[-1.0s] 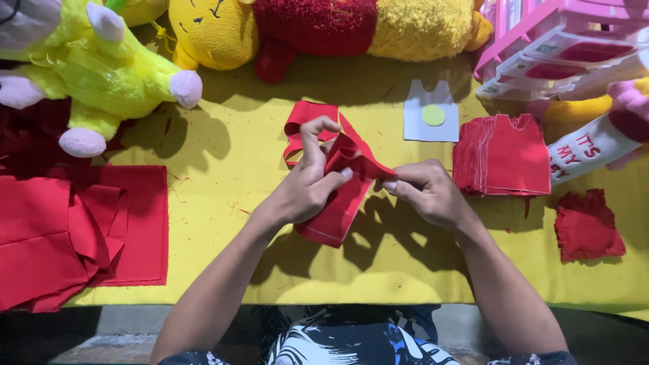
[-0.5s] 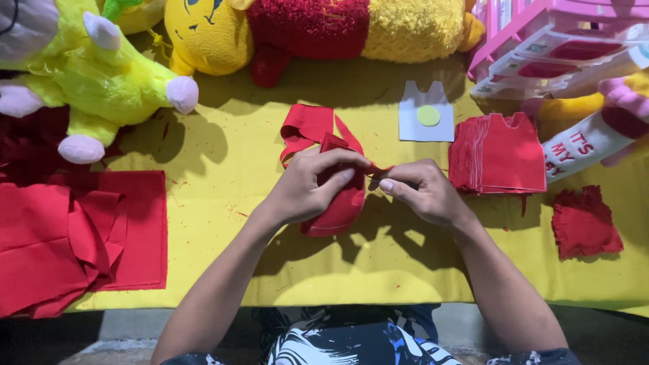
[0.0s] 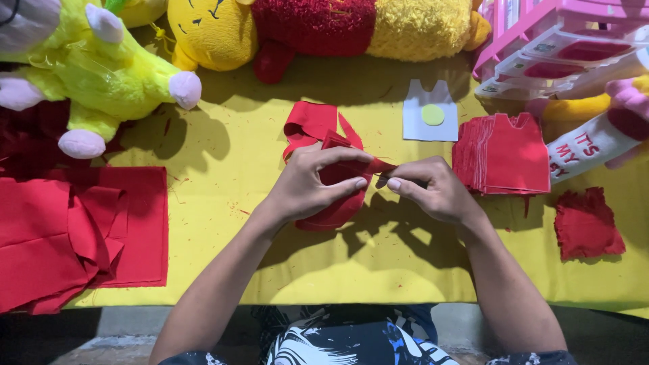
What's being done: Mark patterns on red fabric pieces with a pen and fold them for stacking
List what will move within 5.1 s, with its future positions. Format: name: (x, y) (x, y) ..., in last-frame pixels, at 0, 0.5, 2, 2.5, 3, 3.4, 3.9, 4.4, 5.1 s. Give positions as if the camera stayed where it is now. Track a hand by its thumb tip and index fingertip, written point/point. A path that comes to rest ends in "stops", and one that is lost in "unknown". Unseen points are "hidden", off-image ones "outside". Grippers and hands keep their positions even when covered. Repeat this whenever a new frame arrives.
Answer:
left hand: (364, 181)/(371, 158) (369, 187)/(376, 173) (372, 191)/(378, 167) (372, 191)/(378, 167) (372, 190)/(377, 165) (372, 190)/(378, 166) (373, 192)/(381, 171) stops
right hand: (388, 180)/(388, 194) (386, 185)/(398, 201) (389, 182)/(404, 199) (391, 182)/(403, 200) (391, 182)/(396, 196) (391, 185)/(391, 196) (391, 185)/(388, 196) (389, 185)/(394, 198) (389, 186)/(395, 199)

